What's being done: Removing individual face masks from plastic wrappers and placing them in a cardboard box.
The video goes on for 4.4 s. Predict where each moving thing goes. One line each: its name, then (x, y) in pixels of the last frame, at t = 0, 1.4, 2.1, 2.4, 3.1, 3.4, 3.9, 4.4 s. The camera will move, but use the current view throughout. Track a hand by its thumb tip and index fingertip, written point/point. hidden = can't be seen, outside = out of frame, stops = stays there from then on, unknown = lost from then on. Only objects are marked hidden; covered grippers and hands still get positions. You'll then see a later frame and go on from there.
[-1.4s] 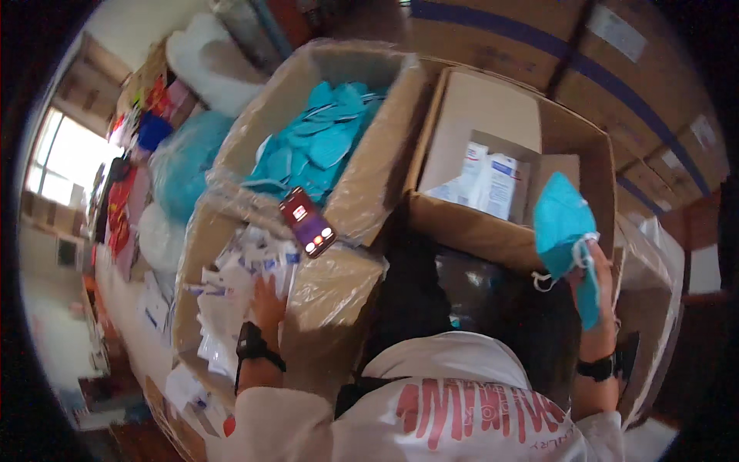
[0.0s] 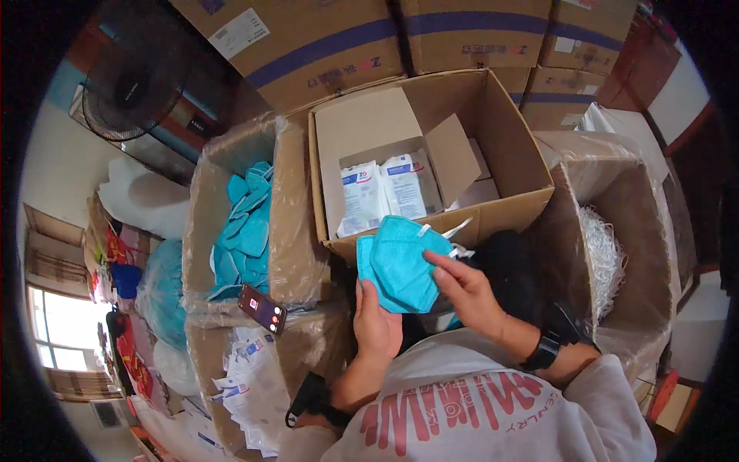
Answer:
pair of teal face masks: (401, 266) (407, 310) (377, 317) (327, 313) (394, 360) (370, 381) hidden hidden
white elastic mask straps: (457, 240) hidden (402, 300) (390, 287) (404, 320) (392, 371) (404, 350) (393, 353)
left hand: (363, 279)/(378, 261) (403, 259)/(404, 252) (362, 258)/(363, 268) (313, 250)/(322, 262) (407, 320)/(416, 310) (407, 357)/(404, 354) (428, 380)/(431, 382) (421, 383)/(423, 387)
right hand: (439, 276)/(428, 260) (409, 288)/(417, 285) (423, 307)/(417, 303) (454, 286)/(452, 299) (418, 324)/(423, 326) (407, 359)/(408, 351) (476, 383)/(469, 378) (549, 325)/(553, 329)

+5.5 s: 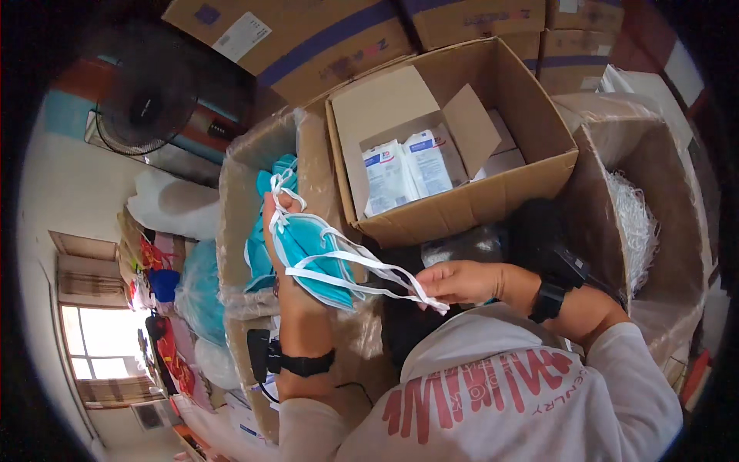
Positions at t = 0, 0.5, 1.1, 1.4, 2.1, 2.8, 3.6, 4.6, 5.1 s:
pair of teal face masks: (315, 261) (309, 263) (399, 349) (410, 347) (407, 351) (405, 354) (376, 325) (399, 297) (355, 235)
white elastic mask straps: (364, 271) (358, 270) (417, 311) (401, 300) (455, 325) (430, 297) (409, 301) (384, 245) (376, 226)
left hand: (268, 197)/(282, 206) (253, 218)/(271, 223) (429, 307)/(432, 295) (406, 294)/(428, 306) (466, 339)/(468, 326) (445, 318)/(446, 305) (392, 267)/(391, 279) (386, 212)/(403, 236) (291, 196)/(320, 200)
right hand: (418, 286)/(412, 304) (421, 286)/(418, 306) (427, 303)/(435, 300) (437, 300)/(443, 293) (481, 341)/(484, 335) (522, 249)/(520, 262) (401, 263)/(391, 256) (376, 294)/(389, 295) (395, 210)/(396, 225)

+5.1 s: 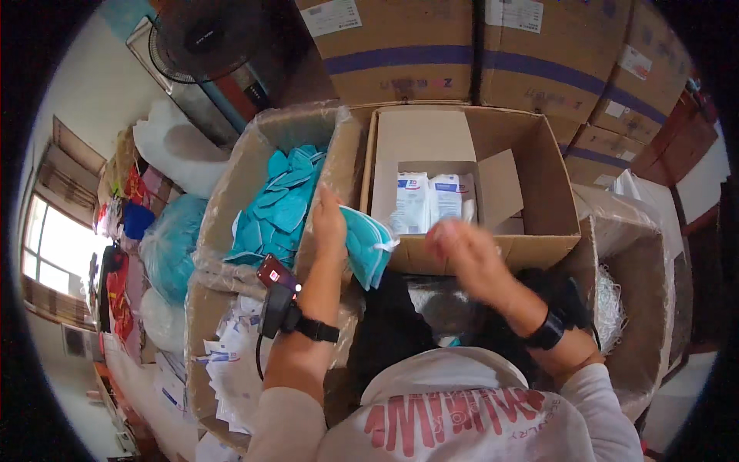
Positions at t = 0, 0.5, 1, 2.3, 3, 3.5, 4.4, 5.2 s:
pair of teal face masks: (366, 246) (384, 260) (406, 240) hidden hidden hidden hidden hidden
white elastic mask straps: (388, 245) (428, 305) (415, 323) hidden hidden hidden hidden hidden
white plastic mask wrapper: hidden hidden hidden hidden hidden hidden (408, 202) (419, 298)
white and blue mask packet: (410, 202) (410, 202) (410, 202) (410, 202) (399, 206) (394, 194) (459, 192) (438, 200)
left hand: (319, 187)/(344, 202) (349, 193)/(367, 221) (374, 188)/(376, 201) (432, 233)/(435, 226) (375, 232)/(363, 213) (382, 231)/(370, 211) (396, 187)/(399, 182) (401, 268)/(409, 269)
right hand: (442, 235)/(432, 249) (417, 279)/(419, 281) (383, 350)/(389, 342) (628, 279)/(633, 281) (420, 213)/(423, 212) (414, 207)/(422, 207) (487, 212)/(479, 204) (468, 220)/(459, 221)

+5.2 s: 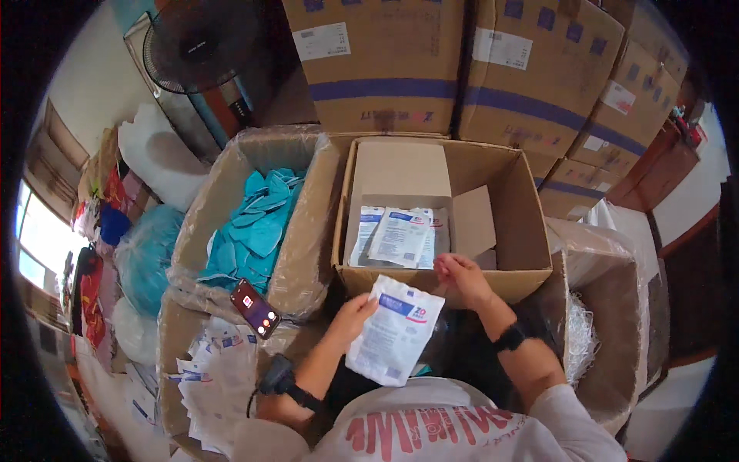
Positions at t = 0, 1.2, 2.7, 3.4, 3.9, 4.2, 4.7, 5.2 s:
white plastic mask wrapper: (394, 330) (421, 325) (379, 337) (400, 341) (385, 352) (390, 361) (396, 368) (335, 353)
pair of teal face masks: hidden hidden (399, 331) (537, 256) (427, 371) (429, 379) (439, 384) (450, 280)
left hand: (377, 301)/(385, 302) (425, 297)/(431, 269) (361, 288)/(361, 289) (330, 312)/(336, 305) (367, 326)/(367, 323) (387, 326)/(386, 319) (400, 332)/(398, 323) (280, 316)/(280, 304)
right hand: (445, 257)/(436, 257) (450, 288)/(441, 282) (451, 361)/(455, 346) (565, 246)/(563, 222) (410, 355)/(411, 343) (410, 362)/(413, 352) (421, 369)/(421, 358) (486, 295)/(489, 284)

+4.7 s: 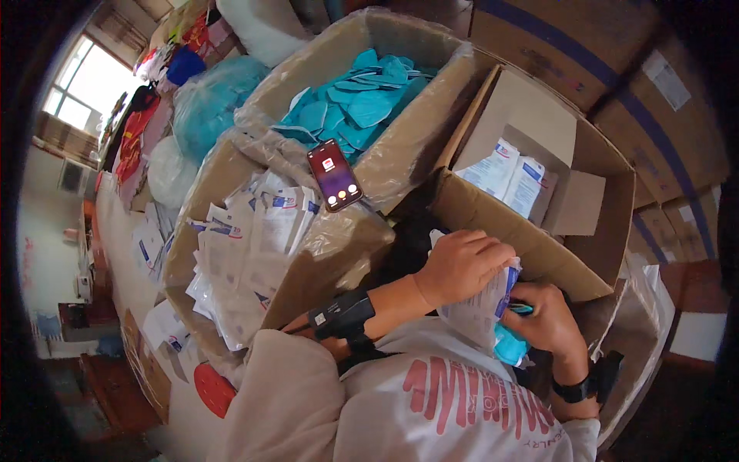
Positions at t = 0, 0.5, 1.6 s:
white plastic mask wrapper: (479, 303) (409, 257) (274, 238)
pair of teal face masks: (510, 338) (557, 240) (583, 240)
left hand: (505, 266)/(508, 255) (368, 192)/(370, 180) (274, 243)/(276, 240)
right hand: (503, 315)/(505, 303) (583, 272)/(586, 264) (601, 263)/(593, 265)

